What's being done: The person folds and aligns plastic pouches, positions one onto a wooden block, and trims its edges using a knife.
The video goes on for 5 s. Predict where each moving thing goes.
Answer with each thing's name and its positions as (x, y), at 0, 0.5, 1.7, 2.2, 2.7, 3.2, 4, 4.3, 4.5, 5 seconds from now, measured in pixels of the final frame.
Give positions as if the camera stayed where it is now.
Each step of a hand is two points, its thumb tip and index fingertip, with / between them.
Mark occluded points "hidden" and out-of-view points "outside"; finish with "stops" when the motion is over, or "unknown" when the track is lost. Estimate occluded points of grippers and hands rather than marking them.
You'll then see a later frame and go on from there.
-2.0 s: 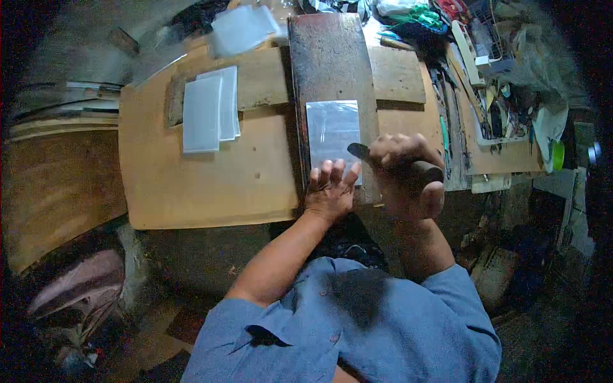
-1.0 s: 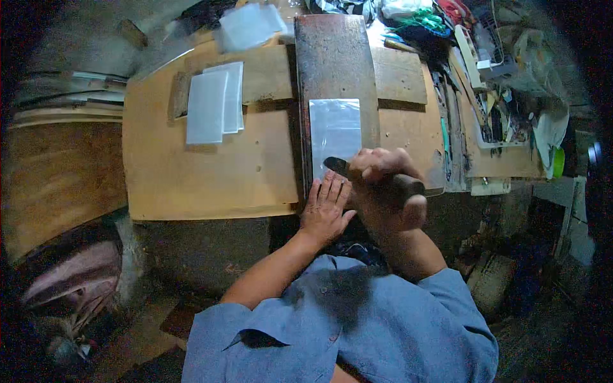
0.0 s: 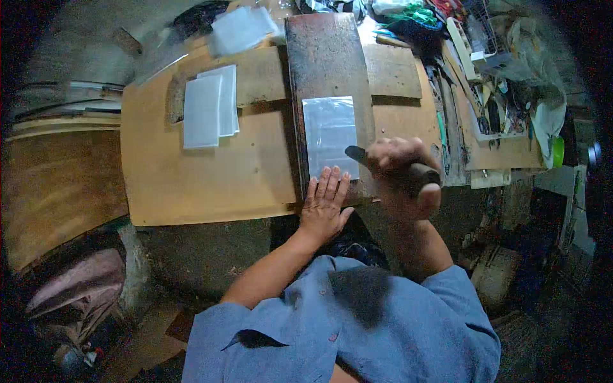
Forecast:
wooden-handled knife: (391, 167) (393, 161) (385, 165) (398, 164) (356, 191) (368, 175) (396, 172) (394, 181) (391, 183) (387, 182)
left hand: (351, 211)/(346, 176) (350, 215)/(346, 181) (351, 215)/(346, 178) (351, 215)/(347, 182) (349, 216)/(340, 189) (350, 217)/(344, 185) (355, 215)/(348, 180) (336, 184)/(343, 161) (317, 165)/(326, 143) (316, 166)/(322, 138)
right hand: (436, 194)/(391, 161) (434, 178)/(390, 153) (431, 187)/(394, 155) (439, 179)/(393, 156) (415, 234)/(362, 193) (404, 190)/(369, 168) (429, 187)/(393, 164) (425, 203)/(384, 175) (424, 208)/(382, 177) (417, 204)/(379, 173)

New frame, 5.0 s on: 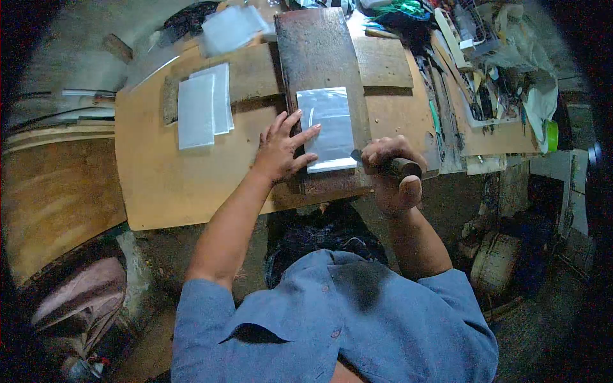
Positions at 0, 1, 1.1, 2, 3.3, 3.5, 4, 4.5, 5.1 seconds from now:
wooden-handled knife: (385, 164) (348, 189) (346, 182) (391, 180) (376, 169) (389, 177) (407, 178) (367, 183) (347, 173)
left hand: (313, 158)/(317, 130) (313, 160)/(317, 129) (314, 160)/(316, 128) (312, 160)/(317, 129) (311, 156)/(317, 130) (311, 156)/(317, 130) (311, 155)/(317, 130) (305, 175)/(304, 149) (310, 171)/(297, 142)
right hand: (416, 182)/(376, 157) (395, 216)/(357, 187) (384, 202)/(350, 178) (452, 203)/(406, 177) (420, 187)/(374, 167) (433, 194)/(389, 172) (458, 205)/(415, 173) (413, 216)/(371, 182) (394, 214)/(350, 180)

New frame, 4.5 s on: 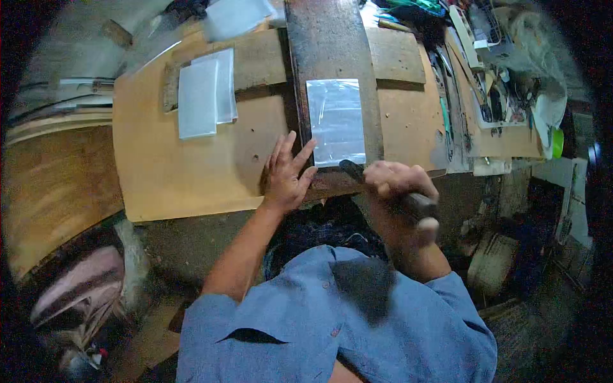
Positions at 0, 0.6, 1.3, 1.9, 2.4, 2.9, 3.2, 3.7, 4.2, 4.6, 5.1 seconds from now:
wooden-handled knife: (386, 189) (374, 181) (359, 104) (388, 127) (412, 183) (415, 107) (395, 82) (404, 107) stops
clear plastic pouch: (336, 122) (336, 122) (336, 122) (336, 122) (336, 122) (336, 122) (336, 122) (345, 126) (364, 135) (362, 163) (353, 177)
left hand: (313, 169)/(312, 142) (318, 165)/(305, 135) (320, 165)/(302, 133) (321, 165)/(303, 134) (323, 167)/(320, 141) (323, 169)/(319, 142) unknown
right hand: (434, 229)/(389, 187) (419, 229)/(369, 184) (408, 107)/(351, 86) (454, 133)/(396, 108) (465, 214)/(415, 176) (407, 102)/(425, 97) (389, 75)/(401, 67) (377, 121)/(393, 106) (390, 144)/(389, 140) (392, 168)/(383, 157) (381, 180)/(375, 168)

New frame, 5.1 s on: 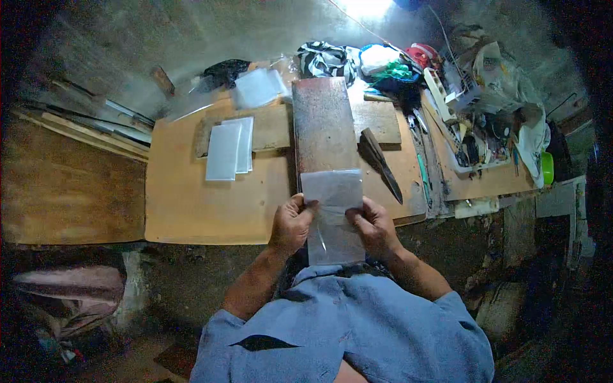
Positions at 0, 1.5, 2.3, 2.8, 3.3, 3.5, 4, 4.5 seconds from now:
clear plastic pouch: (333, 216) (336, 244) (340, 235) (342, 229) (340, 228) (340, 228) (331, 233) (335, 230)
left hand: (317, 201)/(322, 202) (301, 266)/(309, 256) (304, 263)/(297, 253) (304, 259)/(303, 255) (307, 252)/(305, 251) (306, 250)/(303, 252) (309, 237)/(312, 235) (289, 208)/(294, 209)
right hand: (351, 213)/(346, 205) (350, 228)/(341, 222) (353, 226)/(346, 216) (355, 228)/(349, 212) (355, 229)/(349, 215) (354, 227)/(348, 212) (346, 229)/(341, 217) (348, 226)/(342, 214)

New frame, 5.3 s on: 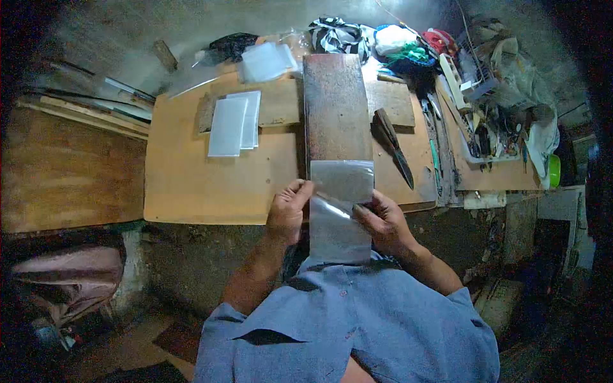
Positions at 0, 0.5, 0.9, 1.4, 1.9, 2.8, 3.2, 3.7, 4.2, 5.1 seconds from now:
wooden-handled knife: (395, 146) (395, 146) (395, 146) (395, 146) (395, 146) (391, 138) (411, 111) (379, 115) (339, 111) (371, 111)
clear plastic pouch: (341, 211) (352, 190) (326, 184) (342, 202) (336, 173) (340, 157) stops
left hand: (315, 190)/(320, 182) (310, 180)/(312, 176) (304, 182)/(317, 179) (329, 190)/(337, 188) (330, 161)/(318, 149) (356, 166)/(351, 136) (353, 165)/(350, 134) (357, 165)/(347, 136) (352, 172)/(342, 150) (357, 164)/(346, 136)
right hand: (357, 208)/(351, 195) (362, 201)/(365, 195) (344, 204)/(363, 175) (364, 170)/(362, 171) (353, 141)/(355, 142) (383, 133)/(389, 115) (409, 102)/(404, 102) (440, 130)/(387, 89) (359, 106)/(333, 101) (406, 109)/(366, 101)

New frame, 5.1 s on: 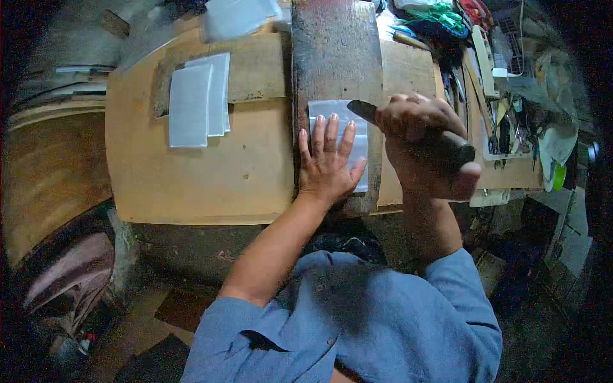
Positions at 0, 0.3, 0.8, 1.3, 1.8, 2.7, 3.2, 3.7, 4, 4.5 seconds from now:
wooden-handled knife: (410, 129) (416, 127) (391, 153) (379, 140) (417, 142) (387, 143) (418, 148) (402, 170) (362, 168) (401, 177)
left hand: (362, 161)/(352, 125) (362, 161)/(353, 126) (359, 168)/(355, 145) (359, 168)/(356, 142) (358, 166)/(358, 144) (357, 166)/(357, 148) (356, 166)/(361, 147) (351, 186)/(354, 164) (349, 192)/(349, 170) (351, 185)/(355, 164)
right hand: (480, 176)/(411, 123) (482, 175)/(420, 122) (474, 218)/(401, 148) (456, 182)/(380, 127) (489, 181)/(435, 132) (451, 184)/(389, 126) (472, 178)/(415, 127) (476, 218)/(408, 156) (421, 202)/(356, 142) (454, 208)/(391, 157)

